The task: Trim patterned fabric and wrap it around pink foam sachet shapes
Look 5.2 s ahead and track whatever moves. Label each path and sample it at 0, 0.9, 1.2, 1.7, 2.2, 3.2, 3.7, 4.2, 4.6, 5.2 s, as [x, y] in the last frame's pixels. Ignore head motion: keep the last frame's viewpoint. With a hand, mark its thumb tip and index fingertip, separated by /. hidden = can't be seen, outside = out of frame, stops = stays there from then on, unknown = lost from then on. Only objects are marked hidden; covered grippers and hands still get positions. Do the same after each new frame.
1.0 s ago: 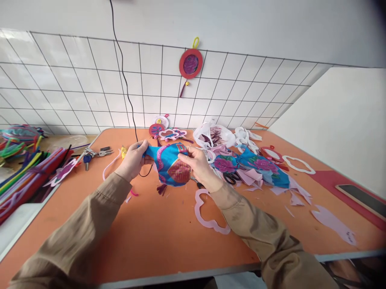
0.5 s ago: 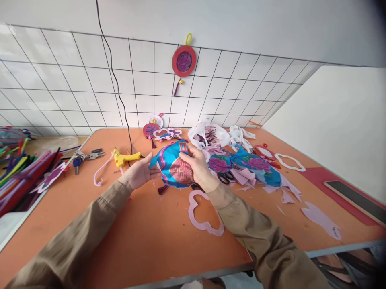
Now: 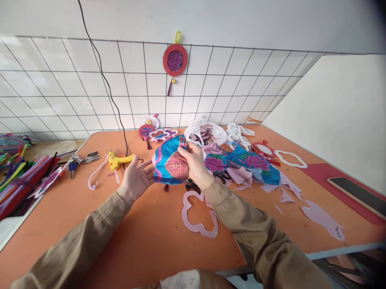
blue patterned fabric piece: [171, 161] [167, 160] [168, 162] [171, 160] [169, 161] [163, 161] [166, 164] [166, 167] [164, 159] [165, 155]
left hand: [138, 157]/[153, 160] [167, 151]/[165, 153] [168, 151]/[166, 155] [168, 151]/[168, 156] [170, 154]/[170, 154] [166, 157]/[160, 161] [164, 161]/[167, 157] [160, 165]/[168, 160] [160, 157]/[159, 151] [156, 159]/[157, 151]
right hand: [177, 147]/[180, 146] [174, 150]/[175, 148] [172, 150]/[171, 148] [173, 150]/[170, 147] [176, 148]/[176, 152] [172, 162]/[171, 167] [190, 146]/[181, 153] [175, 152]/[173, 148] [184, 140]/[178, 152] [173, 153]/[176, 154]

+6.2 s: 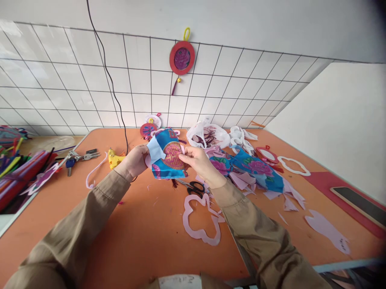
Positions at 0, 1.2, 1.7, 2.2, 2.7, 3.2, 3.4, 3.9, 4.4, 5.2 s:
blue patterned fabric piece: [166, 157] [172, 162] [171, 165] [172, 171] [172, 172] [174, 172] [174, 171] [175, 174] [172, 175] [163, 170]
pink foam sachet shape with tassel: [166, 160] hidden hidden [171, 159] [172, 158] [174, 157] [175, 155] [172, 158] [170, 159] [168, 164]
left hand: [152, 153]/[153, 148] [164, 161]/[165, 161] [165, 162]/[164, 163] [165, 164]/[166, 163] [168, 164]/[167, 163] [169, 167]/[171, 165] [161, 169]/[173, 157] [176, 166]/[166, 165] [171, 162]/[157, 169] [158, 153]/[149, 158]
right hand: [177, 155]/[180, 159] [179, 152]/[180, 148] [180, 152]/[176, 149] [181, 155]/[176, 156] [182, 152]/[178, 154] [179, 154]/[178, 149] [180, 153]/[178, 147] [176, 159]/[173, 152] [175, 161]/[170, 154] [169, 168]/[171, 162]

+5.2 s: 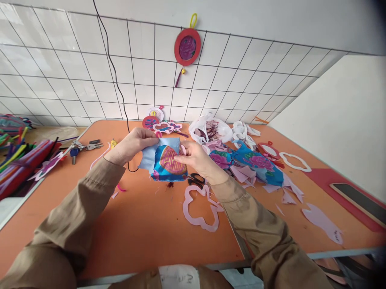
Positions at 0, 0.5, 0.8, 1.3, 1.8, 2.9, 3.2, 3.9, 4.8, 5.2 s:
blue patterned fabric piece: [165, 160] [160, 167] [157, 171] [170, 184] [173, 168] [171, 159] [160, 153] [160, 151] stops
pink foam sachet shape with tassel: [170, 154] [162, 161] [161, 166] [154, 190] stops
black-handled scissors: [194, 179] [194, 179] [194, 179] [194, 179] [194, 179] [194, 179] [194, 179] [189, 168] [189, 154] [189, 156]
left hand: [161, 142]/[152, 148] [159, 151]/[150, 154] [162, 161]/[149, 161] [164, 154]/[157, 165] [165, 158]/[161, 161] [169, 156]/[170, 149] [160, 142]/[161, 138] [163, 146]/[160, 140] [156, 131]/[154, 133] [152, 129]/[149, 130]
right hand: [171, 158]/[173, 153] [167, 164]/[169, 162] [165, 163]/[169, 164] [168, 159]/[173, 162] [179, 145]/[185, 148] [182, 139]/[187, 144] [191, 172]/[193, 170] [189, 170]/[182, 158] [192, 160]/[185, 156] [195, 164]/[180, 162]

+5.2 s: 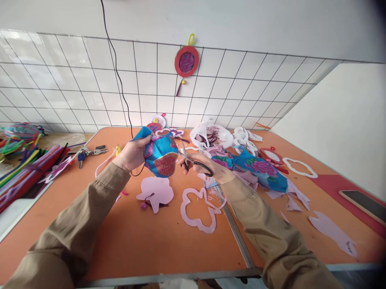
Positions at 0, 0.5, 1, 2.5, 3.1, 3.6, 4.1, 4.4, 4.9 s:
blue patterned fabric piece: [160, 153] [161, 153] [160, 153] [155, 158] stops
left hand: [154, 134]/[152, 136] [156, 136]/[154, 135] [156, 135]/[151, 138] [158, 142]/[157, 143] [161, 147]/[158, 145] [165, 153]/[159, 148] [164, 155]/[160, 147] [163, 155]/[162, 147] [162, 151]/[161, 147]
right hand: [194, 168]/[181, 166] [192, 171]/[182, 169] [186, 170]/[184, 168] [182, 171]/[184, 170] [188, 173]/[181, 174] [190, 172]/[181, 173] [181, 172]/[183, 174] [182, 173]/[182, 174] [181, 175]/[182, 174]

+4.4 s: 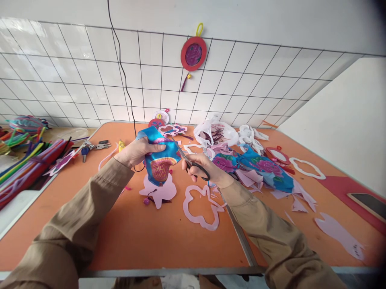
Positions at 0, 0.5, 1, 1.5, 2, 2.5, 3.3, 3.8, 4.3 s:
blue patterned fabric piece: [159, 156] [157, 155] [156, 156] [154, 156] [154, 156] [162, 164] [164, 173] [163, 174] [164, 169]
black-handled scissors: [188, 161] [188, 160] [187, 161] [187, 161] [187, 160] [191, 152] [192, 154] stops
left hand: [167, 151]/[166, 143] [166, 147]/[165, 143] [164, 151]/[164, 144] [159, 150]/[162, 142] [159, 137]/[156, 139] [171, 148]/[165, 149] unknown
right hand: [186, 170]/[186, 171] [185, 172]/[186, 171] [185, 173]/[187, 172] [184, 172]/[188, 172] [183, 173]/[188, 172] [181, 161]/[184, 150] [184, 157]/[188, 159] [180, 160]/[184, 160] [185, 151]/[185, 163]

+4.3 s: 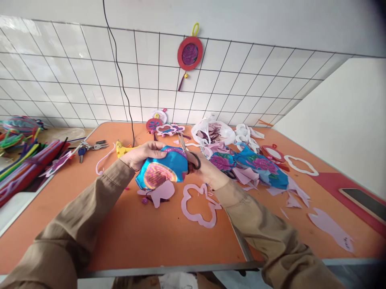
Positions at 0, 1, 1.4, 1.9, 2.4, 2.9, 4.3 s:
blue patterned fabric piece: [162, 169] [157, 161] [157, 161] [157, 161] [155, 161] [151, 165] [151, 176]
black-handled scissors: [187, 154] [192, 160] [192, 160] [192, 160] [191, 162] [191, 165] [190, 174]
left hand: [167, 156]/[169, 155] [161, 149]/[166, 144] [161, 150]/[167, 144] [161, 150]/[167, 145] [160, 152]/[166, 149] [158, 157]/[165, 153] [162, 173]/[173, 169]
right hand: [182, 150]/[183, 162] [196, 171]/[183, 169] [196, 171]/[184, 170] [191, 172]/[183, 170] [191, 174]/[185, 172] [190, 180]/[187, 177] [192, 187]/[188, 185]

